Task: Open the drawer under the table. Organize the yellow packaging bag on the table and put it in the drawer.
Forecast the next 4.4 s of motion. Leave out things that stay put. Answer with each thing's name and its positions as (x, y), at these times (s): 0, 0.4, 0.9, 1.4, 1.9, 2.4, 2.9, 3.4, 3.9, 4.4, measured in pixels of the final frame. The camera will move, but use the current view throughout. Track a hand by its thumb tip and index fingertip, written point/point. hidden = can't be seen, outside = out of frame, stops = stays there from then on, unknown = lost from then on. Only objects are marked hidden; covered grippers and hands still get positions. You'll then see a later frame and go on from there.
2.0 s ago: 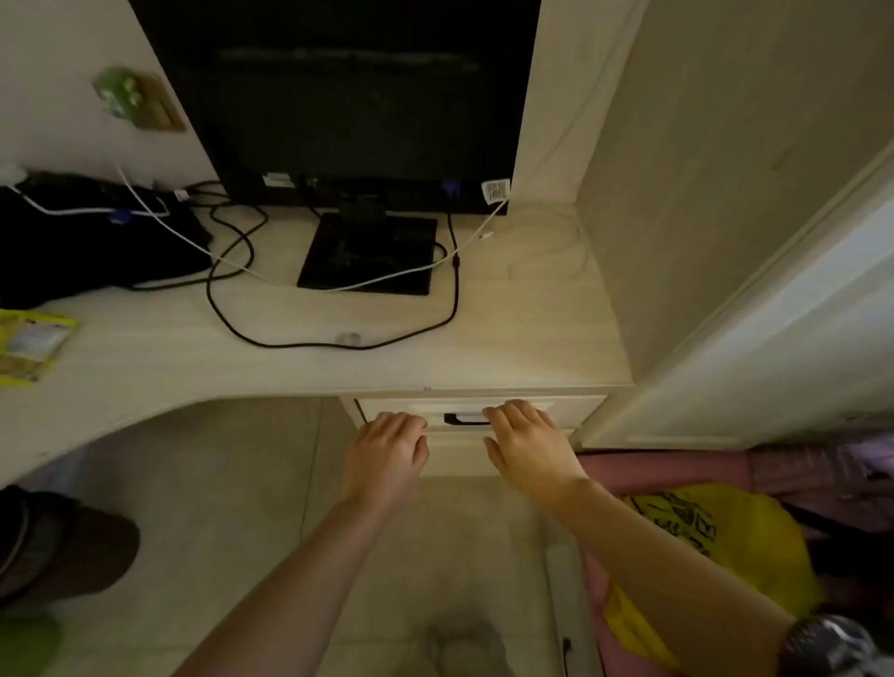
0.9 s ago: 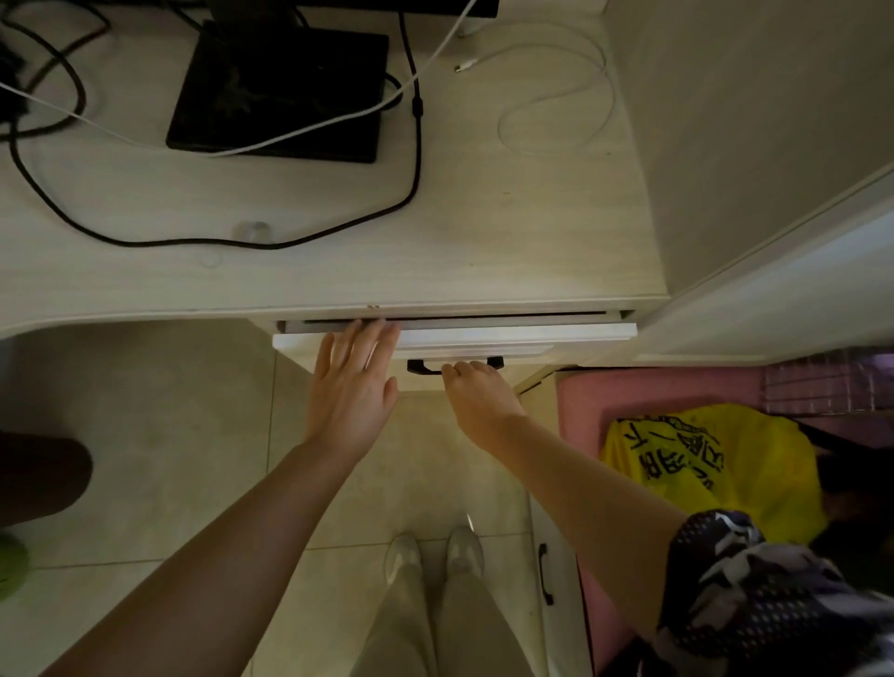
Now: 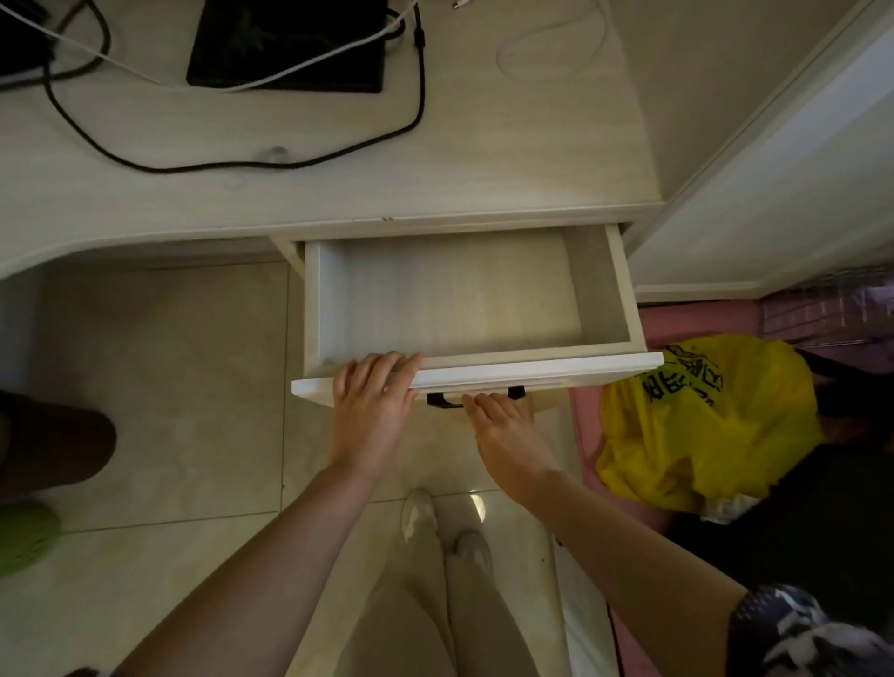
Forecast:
white wooden drawer with black handle: (468, 307) (472, 327) (476, 333) (489, 325) (489, 325) (489, 325) hidden hidden hidden hidden
left hand: (411, 390)/(411, 357) (415, 444)/(417, 410) (412, 472)/(413, 438) (340, 533)/(329, 489) outside outside outside outside outside outside
right hand: (493, 455)/(475, 406) (495, 484)/(470, 433) (496, 511)/(478, 455) (445, 504)/(424, 464) (93, 550)/(100, 499) outside outside outside outside outside

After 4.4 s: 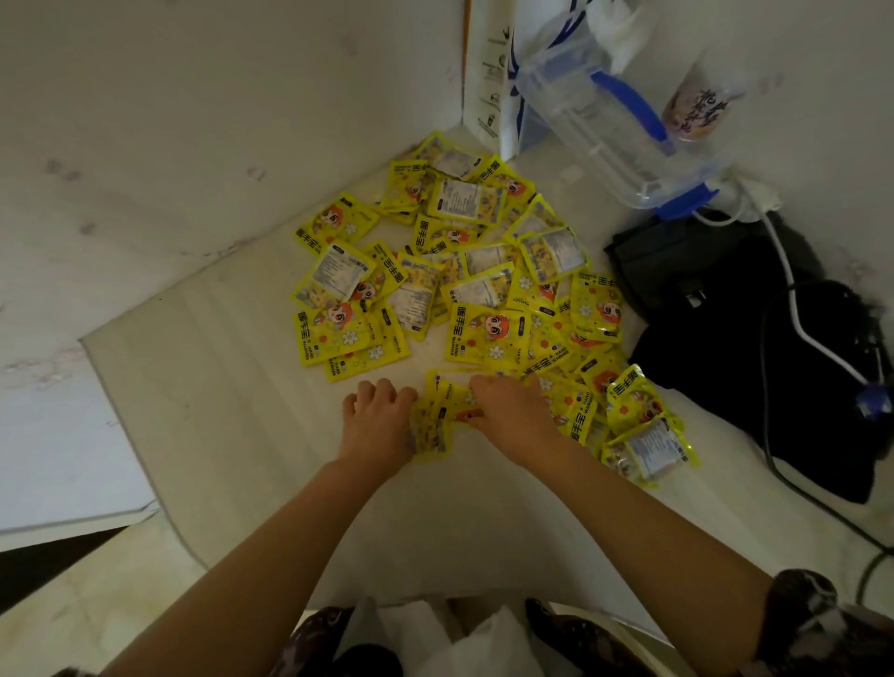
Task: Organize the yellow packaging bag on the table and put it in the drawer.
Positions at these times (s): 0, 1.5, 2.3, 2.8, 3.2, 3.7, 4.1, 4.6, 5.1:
bunch of yellow packets: (422, 426) (350, 342) (364, 337) (356, 351) (349, 378) (384, 450) (385, 518) outside outside
bunch of yellow packets: (464, 399) (544, 406) (455, 384) (428, 393) (442, 398) (513, 440) (512, 528) outside outside
left hand: (411, 437)/(412, 387) (347, 366)/(332, 318) (367, 345)/(336, 314) (366, 360)/(335, 334) (358, 382)/(332, 372) (393, 445)/(375, 434) (397, 508)/(384, 493) (399, 663)/(395, 631) outside
right hand: (466, 415)/(474, 390) (537, 413)/(562, 366) (457, 389)/(475, 373) (441, 399)/(447, 375) (445, 395)/(462, 376) (508, 430)/(530, 418) (517, 516)/(546, 498) outside outside

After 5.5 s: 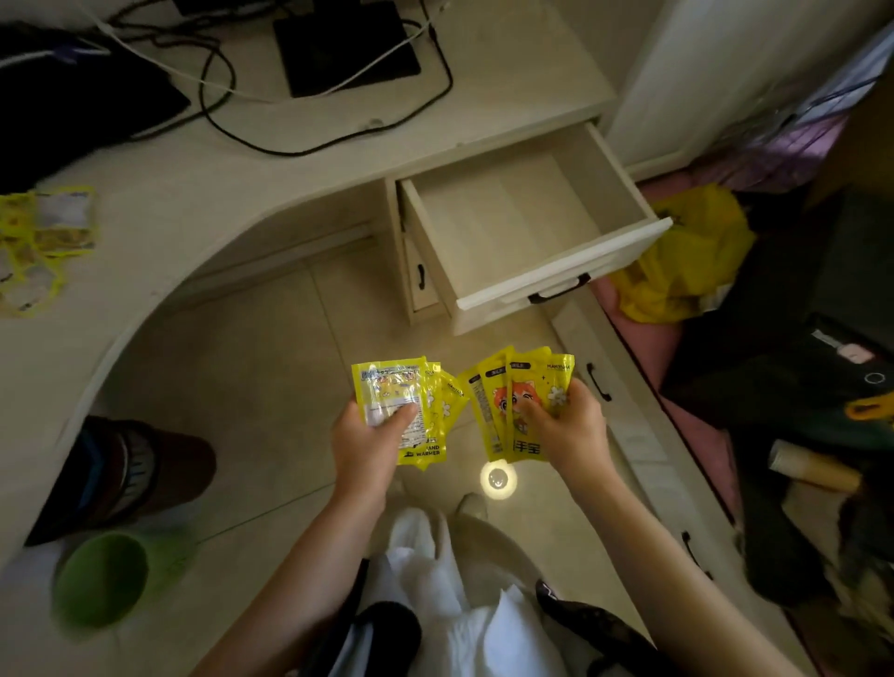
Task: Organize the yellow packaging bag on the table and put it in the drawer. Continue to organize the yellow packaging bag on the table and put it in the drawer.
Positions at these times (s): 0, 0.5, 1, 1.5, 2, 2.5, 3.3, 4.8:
bunch of yellow packets: (404, 409) (453, 266) (469, 200) (478, 226) (498, 243) (507, 218) (470, 212) hidden
bunch of yellow packets: (518, 405) (551, 254) (533, 188) (523, 214) (537, 229) (543, 209) (510, 194) hidden
left hand: (416, 406)/(395, 401) (457, 277)/(441, 278) (473, 208)/(457, 216) (484, 234)/(475, 247) (475, 262)/(477, 264) (482, 238)/(474, 239) (335, 320)/(330, 316) outside
right hand: (521, 399)/(535, 390) (552, 265)/(561, 259) (532, 195)/(544, 199) (516, 226)/(522, 231) (538, 233)/(546, 238) (557, 208)/(551, 210) (370, 255)/(365, 257) (45, 199)/(26, 212)

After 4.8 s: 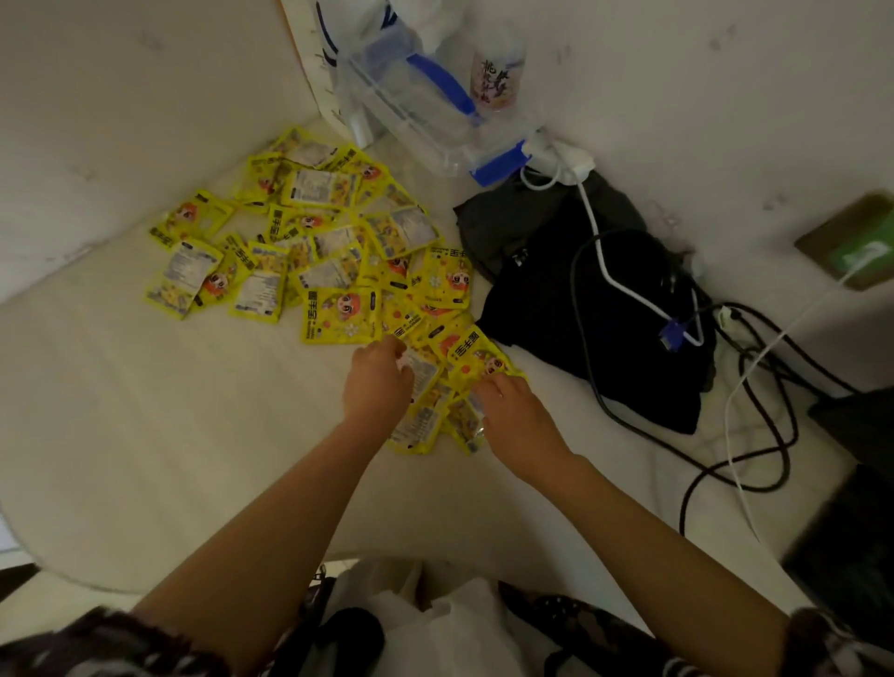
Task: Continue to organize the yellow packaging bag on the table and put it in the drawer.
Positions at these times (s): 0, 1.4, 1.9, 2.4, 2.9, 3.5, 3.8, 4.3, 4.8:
bunch of yellow packets: (418, 377) (398, 395) (406, 394) (366, 385) (331, 299) (346, 307) (333, 325) (358, 405) (411, 452)
bunch of yellow packets: (478, 413) (473, 372) (465, 365) (474, 384) (466, 406) (444, 396) (445, 411) (503, 445) (522, 483)
left hand: (404, 365)/(400, 346) (396, 418)/(392, 413) (405, 423)/(395, 404) (378, 402)/(364, 381) (328, 320)/(327, 301) (337, 326)/(342, 293) (339, 346)/(324, 324) (358, 402)/(350, 388) (410, 433)/(405, 417)
right hand: (499, 415)/(477, 393) (472, 379)/(486, 366) (470, 377)/(492, 346) (478, 387)/(498, 382) (463, 411)/(485, 410) (447, 398)/(476, 385) (446, 404)/(467, 400) (491, 433)/(507, 423) (518, 458)/(538, 449)

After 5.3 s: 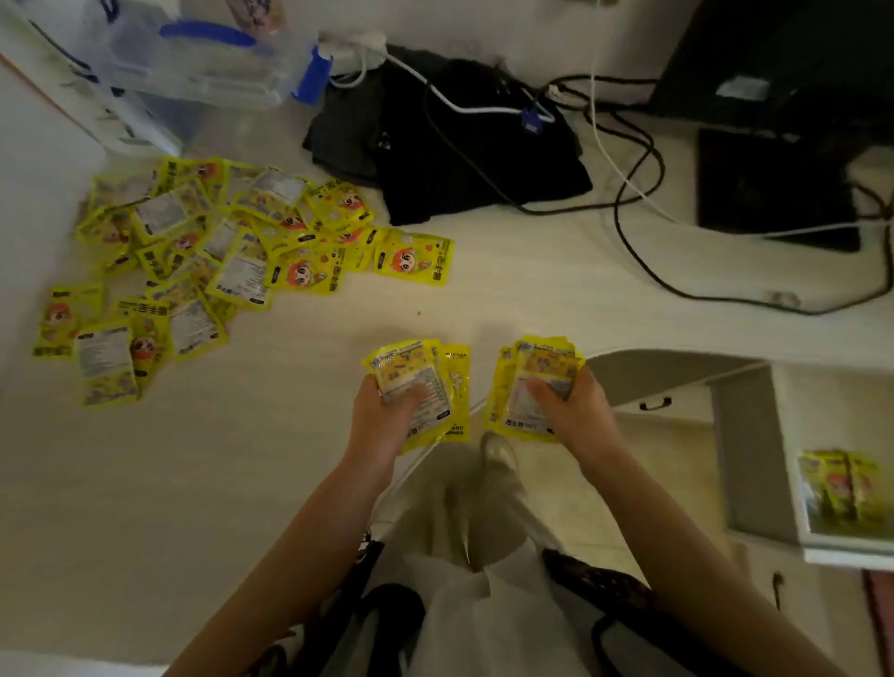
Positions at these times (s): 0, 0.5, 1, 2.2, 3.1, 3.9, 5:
bunch of yellow packets: (420, 391) (542, 471) (747, 675) outside outside (887, 497) (885, 497)
bunch of yellow packets: (534, 389) (652, 536) outside outside outside outside outside
left hand: (422, 386)/(411, 372) (549, 467)/(545, 448) outside/(757, 660) outside outside (883, 497)/(859, 485) outside
right hand: (526, 377)/(537, 371) (652, 531)/(657, 517) outside outside outside outside outside

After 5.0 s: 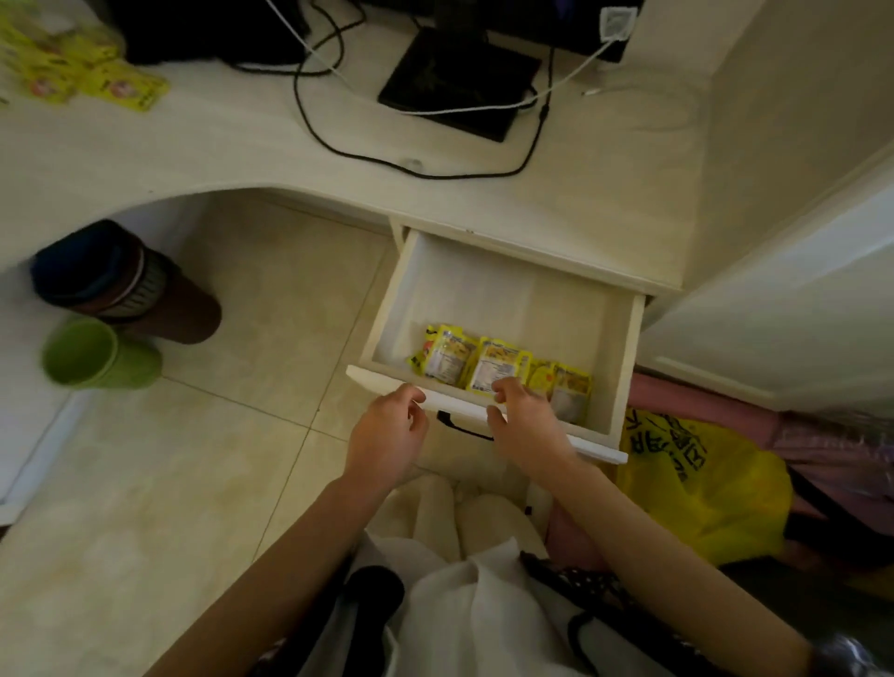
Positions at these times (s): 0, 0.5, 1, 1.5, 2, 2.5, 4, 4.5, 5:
bunch of yellow packets: (128, 88) (128, 88) (128, 88) (128, 88) (128, 88) (121, 76) (103, 112) (80, 113) (93, 123)
left hand: (420, 408)/(423, 395) (244, 436)/(248, 421) (47, 415)/(58, 401) outside/(5, 260) outside outside outside outside outside
right hand: (491, 402)/(493, 381) (315, 405)/(319, 390) (130, 362)/(144, 348) (74, 212)/(88, 204) (36, 101)/(49, 98) (61, 70)/(81, 71) (71, 87)/(80, 77) (43, 81)/(46, 74) (64, 95)/(57, 76)

